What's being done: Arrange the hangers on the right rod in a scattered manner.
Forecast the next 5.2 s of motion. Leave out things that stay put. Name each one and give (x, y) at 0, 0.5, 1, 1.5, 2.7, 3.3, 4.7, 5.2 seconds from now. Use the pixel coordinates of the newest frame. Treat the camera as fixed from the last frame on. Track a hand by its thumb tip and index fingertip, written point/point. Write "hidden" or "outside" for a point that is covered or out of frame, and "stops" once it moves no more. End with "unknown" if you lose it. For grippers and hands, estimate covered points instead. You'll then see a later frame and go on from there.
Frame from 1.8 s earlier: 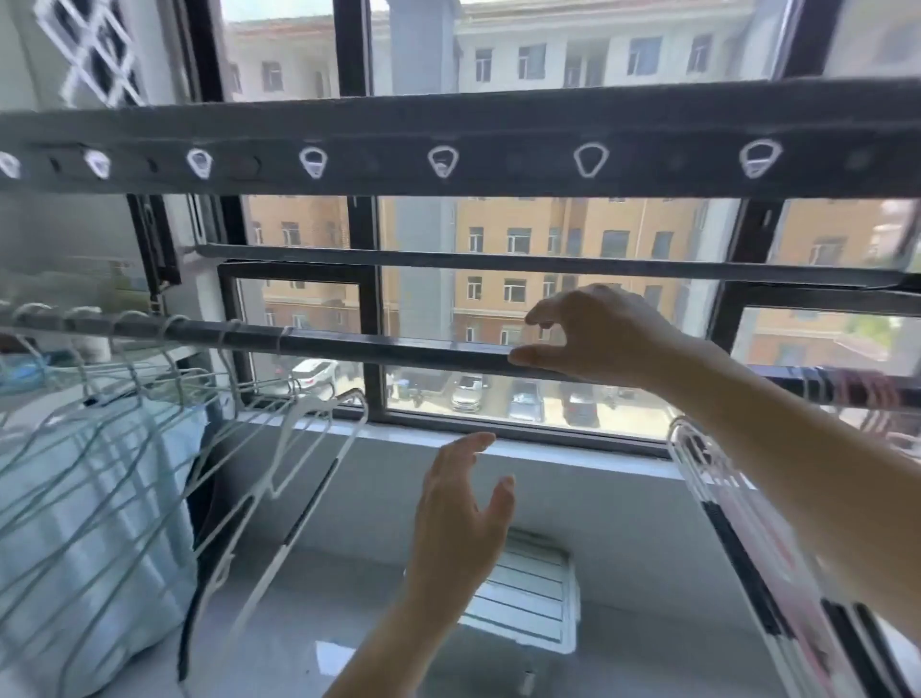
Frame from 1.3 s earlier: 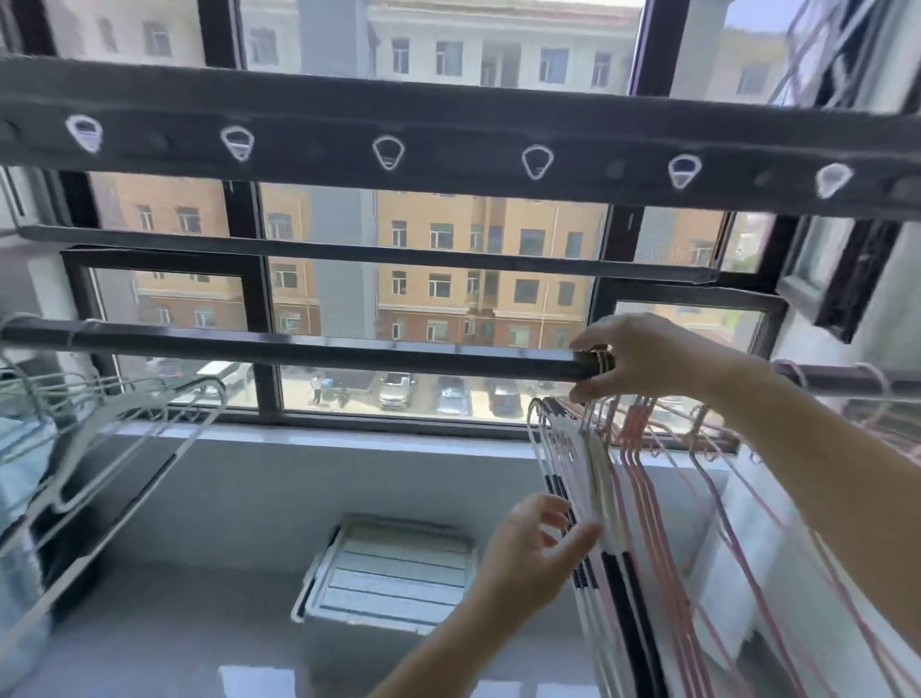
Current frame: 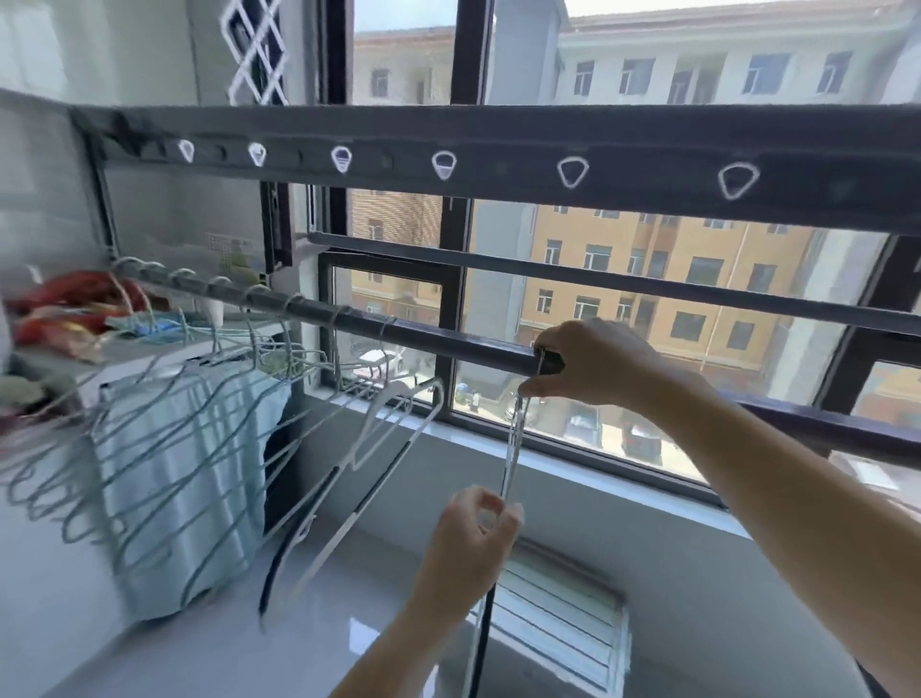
white hanger with black grips: (499, 525) (414, 497) (431, 507) stops
white hanger with black grips: outside outside outside outside (612, 532) (510, 518) (501, 538) (501, 538)
white hanger with black grips: outside outside outside outside hidden hidden outside (809, 622)
left hand: (523, 505)/(511, 505) (429, 483)/(429, 476) (461, 478)/(433, 430) (823, 546)/(775, 485) (596, 509)/(603, 521) (511, 482)/(520, 491) outside (777, 559)/(763, 584)
right hand: (516, 385)/(554, 365) (440, 363)/(474, 349) (482, 368)/(521, 346) (877, 470)/(871, 416) (603, 401)/(633, 373) (516, 380)/(548, 357) outside (789, 450)/(803, 418)

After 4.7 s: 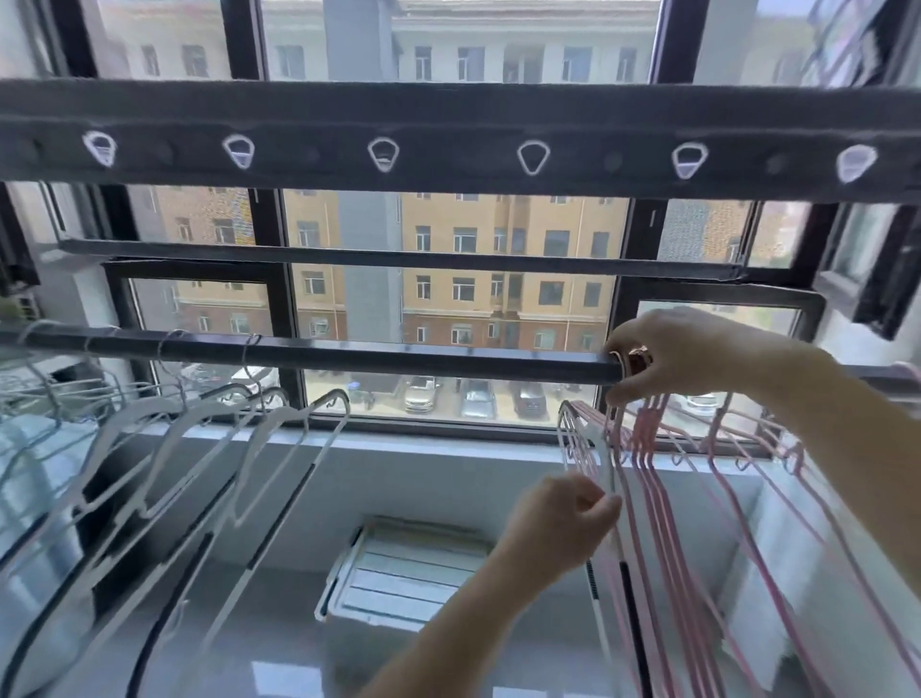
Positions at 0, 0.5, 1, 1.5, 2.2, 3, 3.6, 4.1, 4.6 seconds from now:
white hanger with black grips: (612, 540) (459, 525) (320, 518) (289, 531) (295, 548) stops
pink wire hanger: (651, 547) (651, 547) (651, 547) (651, 547) (651, 547) (508, 559) (345, 560) (391, 624) (391, 624)
pink wire hanger: hidden hidden hidden hidden (625, 568) (625, 568) (625, 568) (625, 568) (689, 588)
left hand: (620, 493)/(610, 511) (475, 479)/(470, 503) (351, 465)/(359, 473) (323, 468)/(329, 472) (517, 439)/(498, 394) (516, 483)/(518, 502) (396, 480)/(398, 495) (503, 460)/(488, 410) (668, 525)/(634, 502)
right hand: (600, 400)/(611, 371) (465, 386)/(486, 357) (346, 380)/(381, 353) (314, 377)/(349, 348) (513, 353)/(535, 326) (501, 395)/(520, 359) (383, 388)/(413, 359) (496, 397)/(507, 338) (621, 407)/(624, 355)

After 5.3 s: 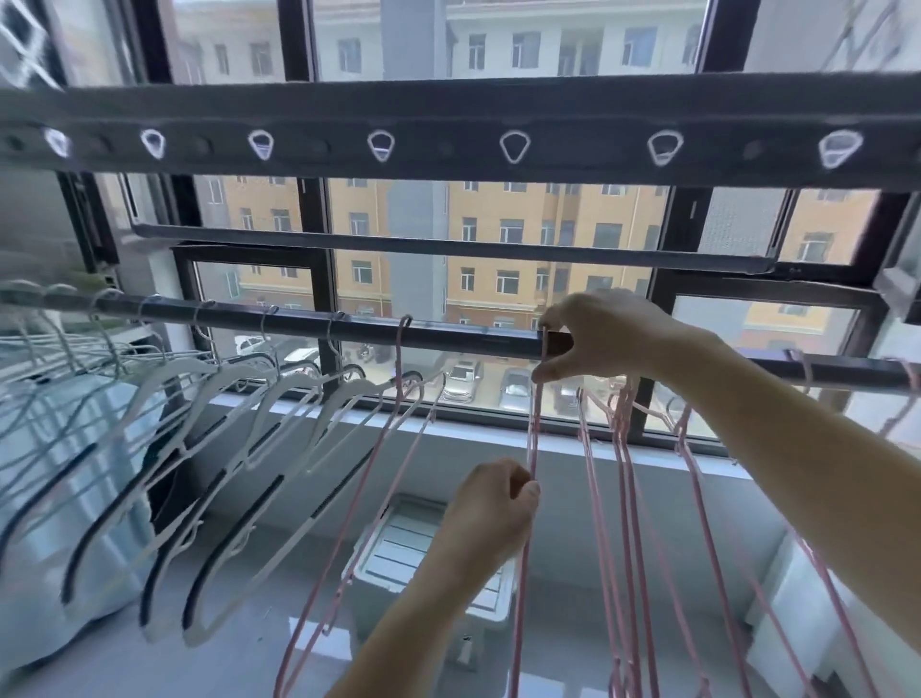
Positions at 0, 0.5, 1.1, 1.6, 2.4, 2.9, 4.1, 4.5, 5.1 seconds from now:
pink wire hanger: (528, 533) (449, 517) (474, 504) stops
pink wire hanger: (616, 540) (616, 540) (616, 540) (641, 541) (555, 539) (585, 510) stops
pink wire hanger: (633, 540) (633, 540) (633, 540) (633, 540) (633, 540) (633, 540) (604, 518) (611, 517) (613, 510)
pink wire hanger: (691, 540) (691, 540) (691, 540) (691, 540) (691, 540) (691, 540) (721, 539) stops
left hand: (538, 476)/(542, 488) (466, 457)/(469, 466) (549, 453)/(517, 400) (649, 507)/(636, 498) (557, 485)/(556, 493) (605, 379)/(579, 324) (653, 381)/(639, 325) stops
right hand: (526, 376)/(545, 336) (461, 365)/(489, 337) (566, 357)/(571, 302) (623, 379)/(625, 327) (543, 368)/(557, 331) (656, 384)/(654, 316) (697, 393)/(688, 335) (796, 400)/(795, 339) (793, 416)/(796, 317)

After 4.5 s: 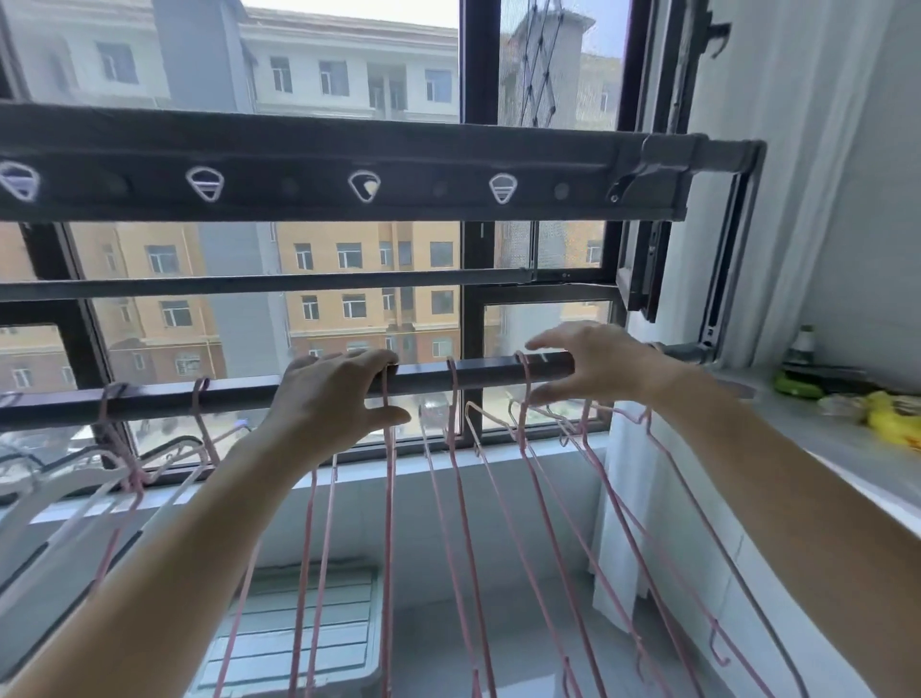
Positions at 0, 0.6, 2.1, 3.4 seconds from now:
pink wire hanger: (389, 554) (390, 546) (387, 552) (316, 559)
pink wire hanger: (460, 547) (460, 547) (484, 538) (397, 540)
left hand: (413, 404)/(396, 354) (412, 407)/(397, 349) (412, 410)/(397, 357) (287, 418)/(266, 320)
right hand: (523, 399)/(526, 343) (525, 413)/(519, 325) (451, 401)/(448, 355) (383, 421)/(378, 341)

